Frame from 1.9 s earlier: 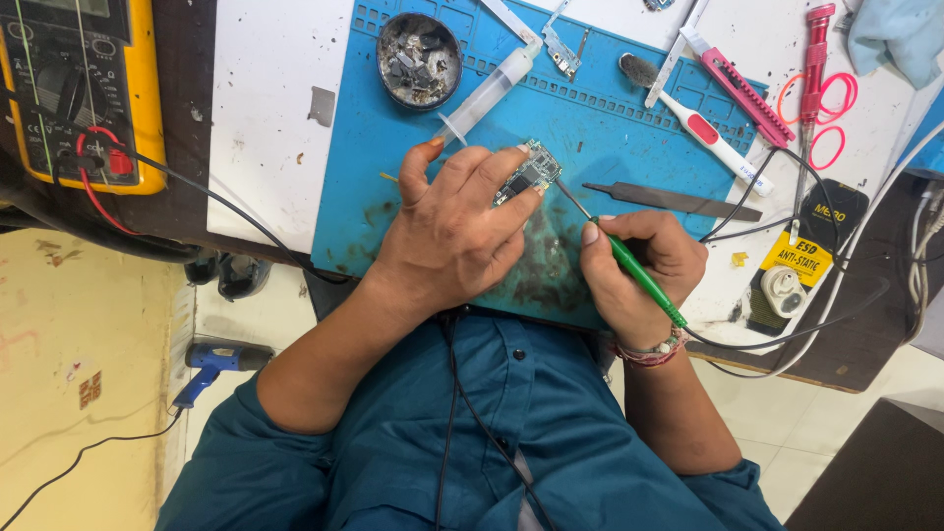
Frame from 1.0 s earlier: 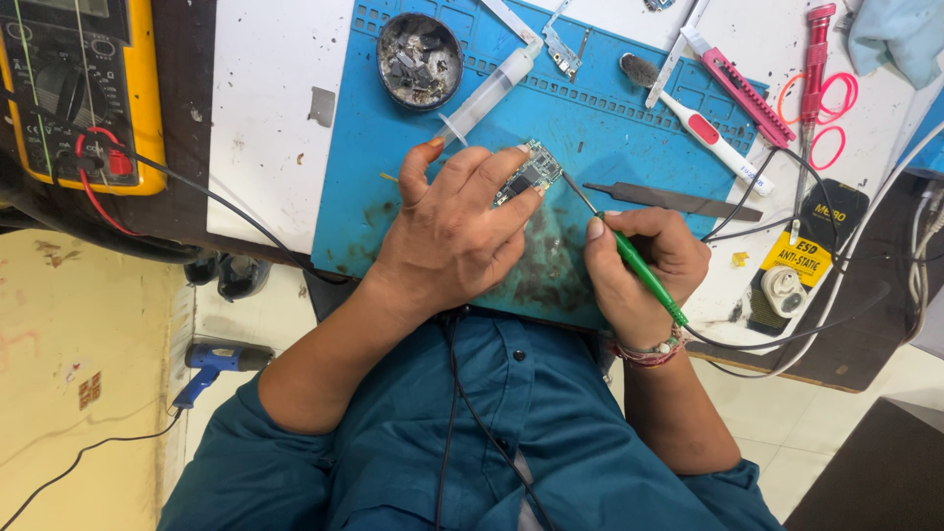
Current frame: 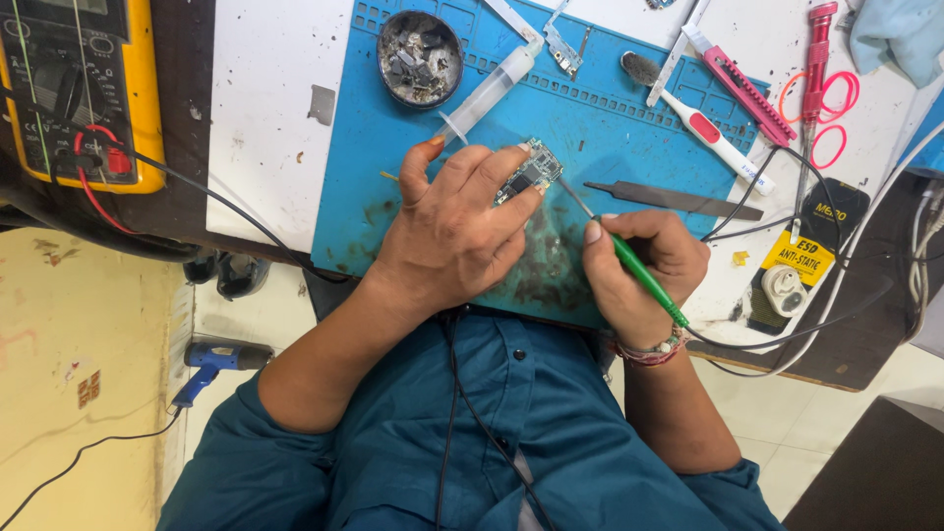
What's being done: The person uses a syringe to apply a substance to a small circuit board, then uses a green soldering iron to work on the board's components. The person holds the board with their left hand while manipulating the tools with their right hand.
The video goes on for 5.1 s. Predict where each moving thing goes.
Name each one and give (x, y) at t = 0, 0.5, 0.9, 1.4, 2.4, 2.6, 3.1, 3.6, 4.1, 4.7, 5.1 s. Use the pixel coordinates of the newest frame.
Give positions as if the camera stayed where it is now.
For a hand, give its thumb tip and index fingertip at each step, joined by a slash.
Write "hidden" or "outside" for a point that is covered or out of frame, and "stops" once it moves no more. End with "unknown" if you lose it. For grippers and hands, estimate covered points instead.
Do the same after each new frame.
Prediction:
green soldering iron: (627, 258) (626, 259) (622, 261) (622, 261) (633, 252) (633, 254) (633, 254) (633, 256) (651, 249) (643, 253) (637, 251)
right hand: (594, 224)/(610, 226) (593, 223)/(609, 225) (592, 223)/(607, 224) (593, 223)/(609, 225) (606, 220)/(622, 215) (606, 221)/(622, 217) (605, 221)/(621, 220) (604, 224)/(622, 221) (611, 222)/(626, 213) (604, 225)/(618, 216) (599, 222)/(611, 214)

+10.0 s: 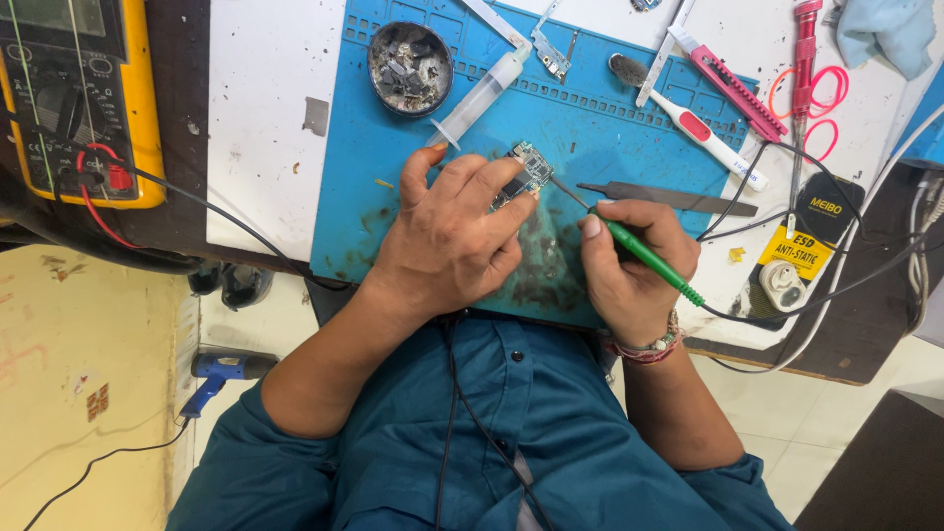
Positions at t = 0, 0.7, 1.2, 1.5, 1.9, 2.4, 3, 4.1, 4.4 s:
green soldering iron: (630, 245) (641, 241) (636, 251) (631, 253) (623, 254) (617, 260) stops
right hand: (591, 219)/(604, 209) (607, 213)/(620, 203) (602, 222)/(615, 215) (600, 219)/(616, 211) (590, 219)/(605, 217) (580, 226)/(602, 226) stops

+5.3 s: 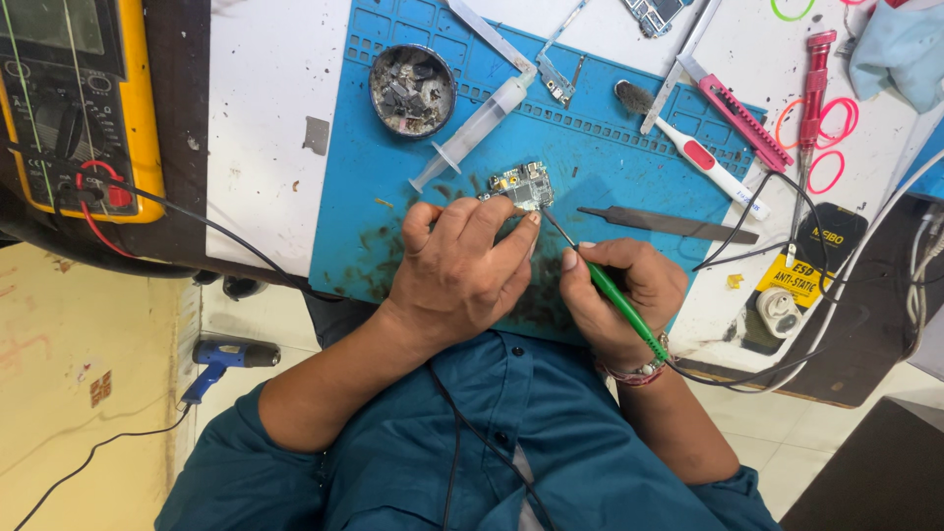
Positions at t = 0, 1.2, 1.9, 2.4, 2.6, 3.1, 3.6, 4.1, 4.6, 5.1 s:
green soldering iron: (606, 288) (609, 289) (609, 286) (609, 284) (610, 286) (621, 279) (621, 276) (616, 271) (609, 268) (607, 267)
small circuit board: (519, 189) (520, 189) (519, 187) (520, 187) (521, 187) (522, 196) (514, 206) stops
left hand: (527, 248)/(530, 214) (525, 248)/(531, 213) (525, 246)/(531, 211) (527, 245)/(533, 213) (527, 246)/(533, 214) (518, 245)/(517, 193) (516, 263)/(503, 173) (519, 259)/(518, 171) (521, 255)/(515, 202) (520, 255)/(514, 203)
right hand: (569, 251)/(592, 256) (573, 252)/(595, 256) (574, 249)/(595, 256) (575, 246)/(597, 249) (576, 246)/(597, 248) (592, 244)/(609, 243) (594, 243)/(609, 238) (586, 240)/(601, 233) (576, 237)/(590, 234) (574, 235)/(588, 233)

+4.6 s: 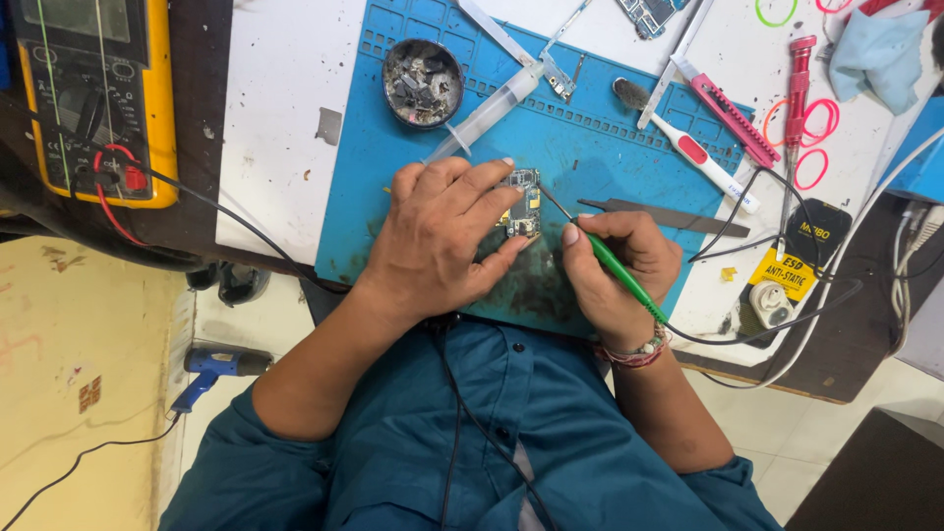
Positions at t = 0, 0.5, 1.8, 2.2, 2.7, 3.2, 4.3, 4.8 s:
green soldering iron: (605, 257) (603, 256) (705, 292) (713, 301) (695, 290) (663, 283) (594, 289) (591, 288)
left hand: (520, 243)/(515, 192) (519, 244)/(513, 192) (519, 247)/(526, 183) (520, 252)/(527, 185) (531, 251)/(522, 182) (518, 247)/(529, 185) (512, 241)/(513, 215) (510, 241)/(513, 214)
right hand: (573, 227)/(587, 224) (571, 225)/(585, 223) (680, 250)/(693, 256) (688, 256)/(697, 263) (680, 247)/(686, 252) (653, 250)/(661, 254) (565, 257)/(582, 260) (564, 256)/(581, 259)

